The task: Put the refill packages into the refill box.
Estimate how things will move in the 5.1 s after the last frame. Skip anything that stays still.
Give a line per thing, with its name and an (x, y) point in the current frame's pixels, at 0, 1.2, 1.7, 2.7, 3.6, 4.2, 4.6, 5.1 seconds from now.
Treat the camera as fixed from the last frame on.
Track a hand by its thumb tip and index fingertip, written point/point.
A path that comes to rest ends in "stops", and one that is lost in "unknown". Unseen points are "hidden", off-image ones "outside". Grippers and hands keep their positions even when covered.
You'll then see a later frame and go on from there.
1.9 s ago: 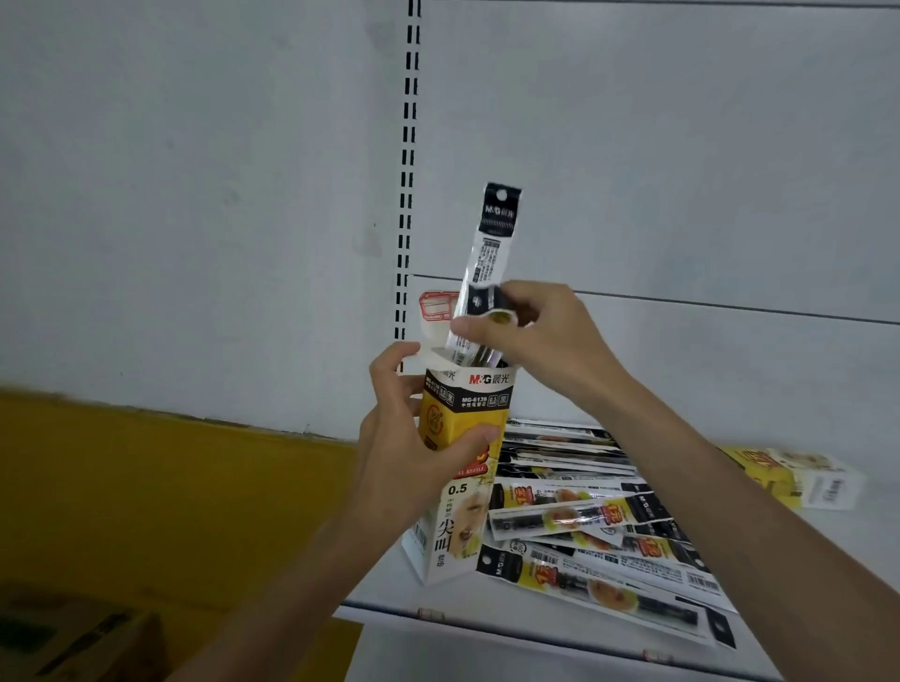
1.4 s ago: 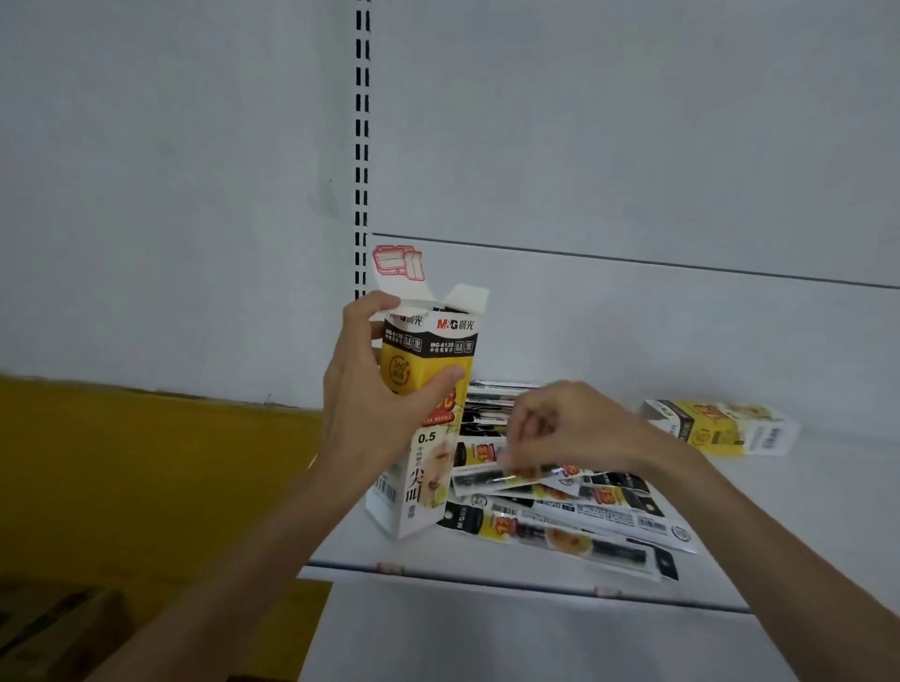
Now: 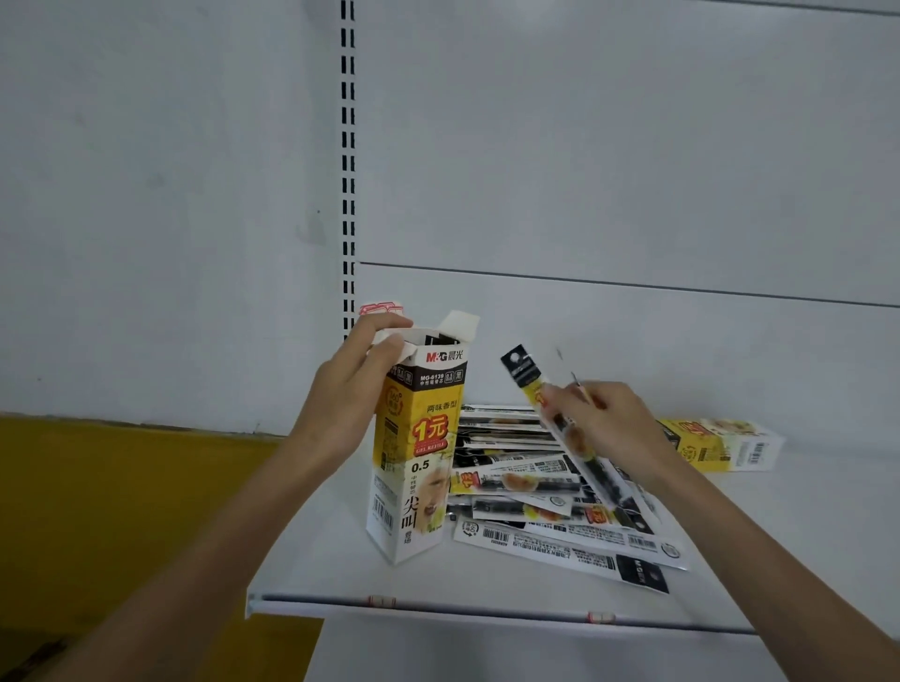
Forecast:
pair of pen refill packages: hidden hidden hidden (548, 449) (541, 482) (584, 392) (578, 287) (528, 236)
left hand: (396, 326)/(419, 326) (422, 356)/(414, 320) (408, 338)/(429, 324) (413, 353)/(428, 328) (415, 343)/(424, 328) (428, 344)/(436, 315) (426, 349)/(431, 346) (430, 352)/(432, 356)
right hand: (537, 392)/(543, 416) (435, 309)/(435, 266) (491, 400)/(477, 382) (560, 455)/(538, 433) (524, 522)/(562, 505) (538, 414)/(551, 415) (555, 261)/(524, 291) (486, 259)/(475, 247)

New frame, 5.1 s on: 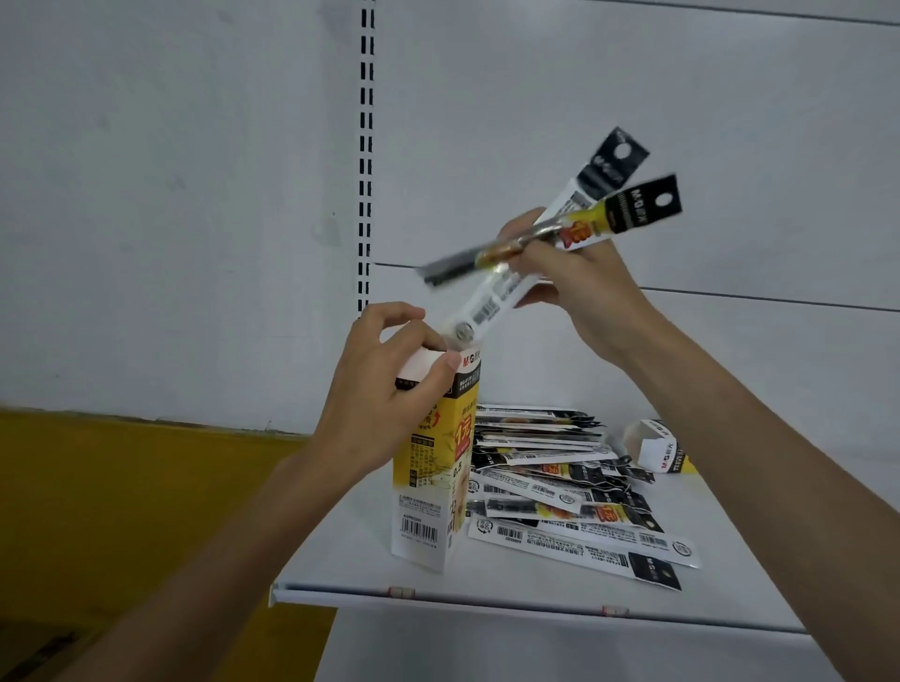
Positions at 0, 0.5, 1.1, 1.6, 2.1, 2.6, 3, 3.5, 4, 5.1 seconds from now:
pair of pen refill packages: (548, 239) (469, 294) hidden hidden hidden hidden hidden hidden hidden hidden
pair of pen refill packages: hidden hidden hidden hidden (535, 431) (530, 449) (526, 462) (561, 394) (588, 258) (522, 223)
left hand: (452, 350)/(453, 355) (457, 353)/(455, 351) (475, 383)/(457, 292) (457, 382)/(462, 320) (466, 385)/(468, 336) (478, 391)/(469, 340) (474, 392)/(461, 351) (475, 394)/(461, 336) (476, 391)/(474, 340) (484, 401)/(483, 358)
right hand: (507, 261)/(497, 249) (444, 305)/(441, 298) (471, 301)/(448, 314) (531, 460)/(508, 440) (540, 417)/(536, 421) (518, 462)/(511, 439) (522, 466)/(503, 446) (546, 373)/(543, 388) (590, 217)/(545, 246) (515, 174)/(528, 233)

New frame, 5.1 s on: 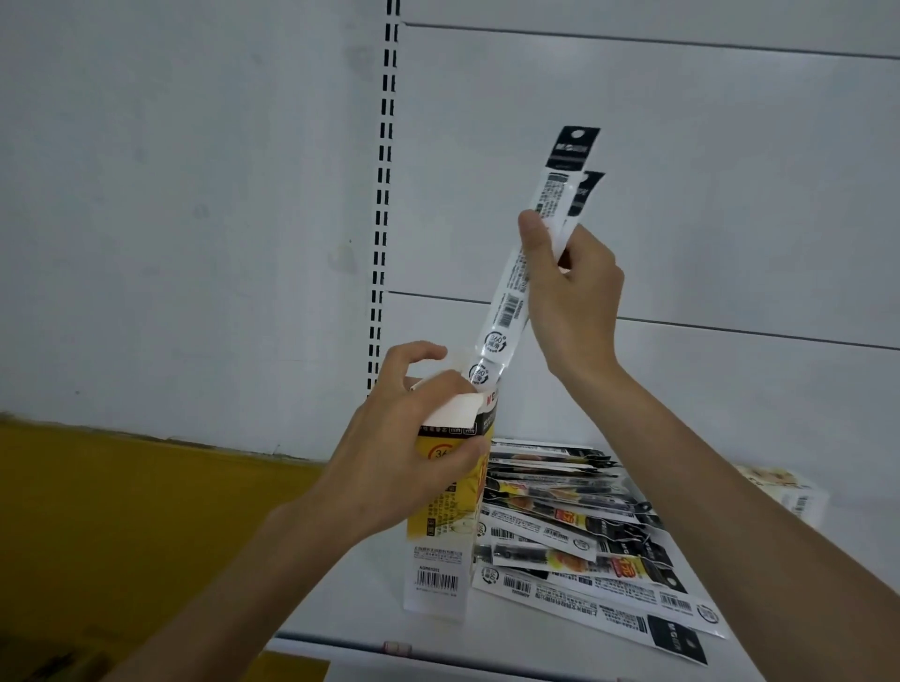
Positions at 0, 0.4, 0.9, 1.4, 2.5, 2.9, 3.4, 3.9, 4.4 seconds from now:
pair of pen refill packages: (534, 260) (471, 341) (482, 359) (473, 362) hidden hidden hidden hidden hidden
pair of pen refill packages: hidden hidden hidden hidden (540, 502) (566, 411) (629, 248) (598, 246) (534, 294)
left hand: (492, 444)/(491, 398) (480, 440)/(484, 391) (486, 441)/(494, 392) (485, 435)/(492, 357) (471, 434)/(487, 371) (476, 440)/(484, 392) (477, 433)/(475, 407) (485, 441)/(484, 411) (480, 435)/(478, 410)
right hand: (529, 211)/(541, 270) (443, 350)/(443, 349) (470, 359)/(462, 366) (526, 396)/(509, 387) (515, 512)/(516, 507) (544, 404)/(539, 412) (623, 200)/(590, 239) (571, 212)/(553, 249) (499, 277)/(505, 301)

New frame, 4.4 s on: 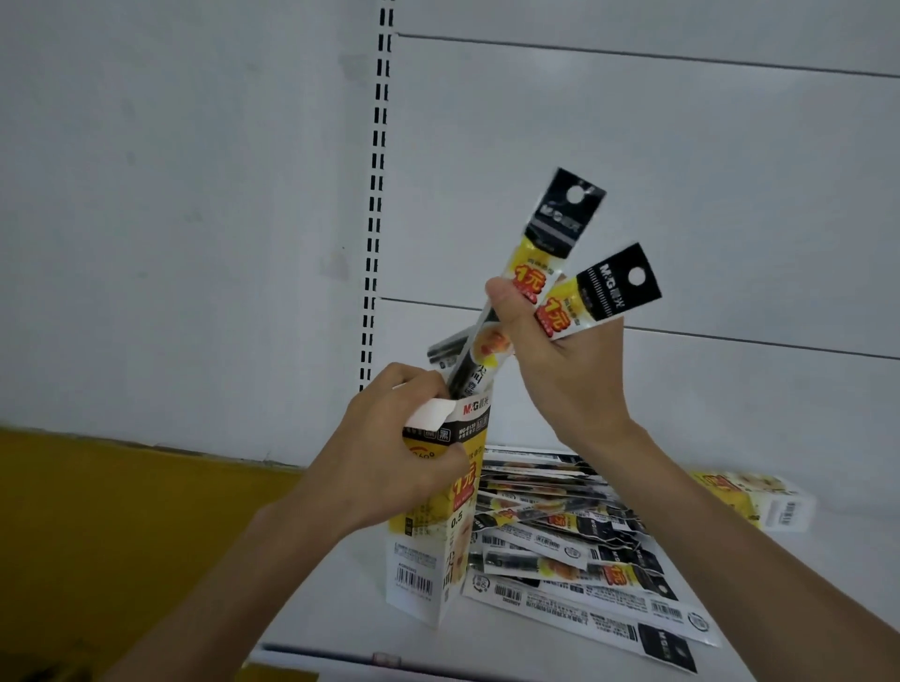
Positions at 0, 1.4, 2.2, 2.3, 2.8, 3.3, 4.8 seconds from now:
pair of pen refill packages: (523, 302) (430, 380) hidden hidden hidden hidden hidden
pair of pen refill packages: hidden hidden (524, 505) (524, 508) (553, 413) (533, 276) (441, 367)
left hand: (470, 443)/(467, 418) (463, 448)/(451, 325) (457, 444)/(458, 403) (459, 442)/(459, 404) (461, 448)/(475, 371) (464, 444)/(458, 406) (470, 448)/(472, 403)
right hand: (489, 285)/(494, 310) (439, 368)/(440, 402) (539, 525)/(517, 498) (542, 520)/(526, 499) (548, 401)/(534, 396) (536, 281)/(532, 245) (456, 354)/(436, 345)

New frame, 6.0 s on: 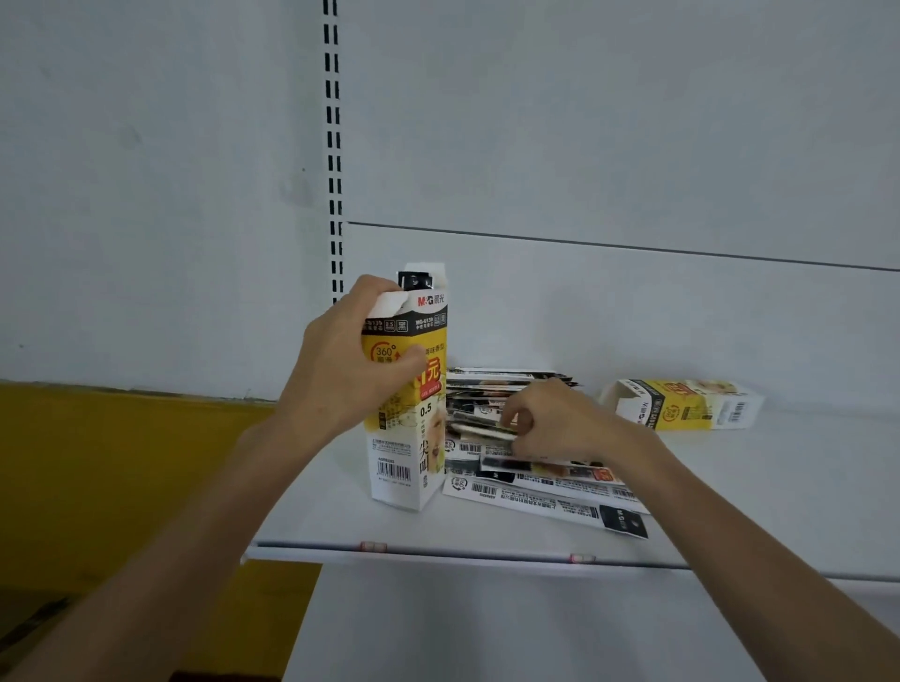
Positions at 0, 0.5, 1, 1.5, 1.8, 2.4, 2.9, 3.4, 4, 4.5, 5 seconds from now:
yellow and white refill box: (406, 398) (415, 400) (412, 400) (414, 399) (417, 399) (416, 408) (417, 408) (420, 409) (423, 404) stops
pair of pen refill packages: (492, 429) (513, 415) (546, 357) (588, 219) (562, 156) (497, 209) (511, 187) (436, 156) (457, 242) (453, 257) (421, 283)
left hand: (426, 341)/(412, 292) (436, 347)/(425, 297) (435, 357)/(420, 258) (451, 313)/(436, 290) (451, 323)/(446, 278) (450, 335)/(448, 303) (451, 342)/(451, 311) (458, 346)/(462, 298) (453, 346)/(461, 305) (462, 373)/(452, 286) (459, 370)/(419, 253)
right hand: (507, 442)/(494, 426) (508, 447)/(532, 439) (516, 367)/(544, 357) (559, 204)/(531, 254) (519, 133)/(518, 176) (433, 223)/(451, 232) (445, 214)/(464, 238) (380, 185)/(408, 210) (418, 285)/(422, 290) (444, 275)/(442, 260) (428, 247)/(420, 245)

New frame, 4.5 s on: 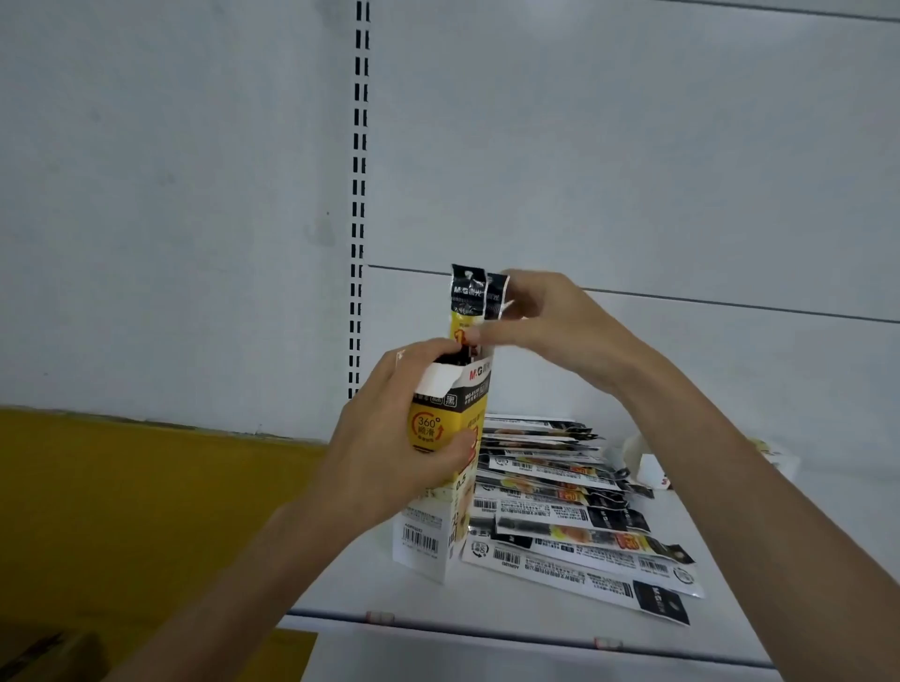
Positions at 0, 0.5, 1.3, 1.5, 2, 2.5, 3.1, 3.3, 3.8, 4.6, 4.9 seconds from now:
pair of pen refill packages: (474, 312) (441, 340) (451, 353) (451, 353) (451, 353) (451, 353) hidden hidden hidden hidden hidden
pair of pen refill packages: hidden hidden (534, 468) (537, 474) (577, 482) (539, 492) (552, 390) (558, 374) (587, 257) (498, 266) (493, 289)
left hand: (480, 432)/(473, 346) (477, 429)/(441, 313) (452, 398)/(454, 340) (454, 398)/(462, 340) (424, 327)/(453, 330) (430, 353)/(458, 337) (439, 345)/(473, 338) (440, 350)/(474, 329) (443, 356)/(456, 341) (475, 372)/(477, 362) (510, 410)/(480, 373)
right hand: (464, 329)/(462, 313) (450, 304)/(441, 300) (540, 482)/(524, 462) (540, 483)/(525, 465) (547, 465)/(525, 435) (584, 496)/(520, 482) (544, 411)/(531, 406) (537, 379)/(544, 405) (559, 280)/(560, 290) (470, 311)/(470, 314) (475, 276)/(476, 270)

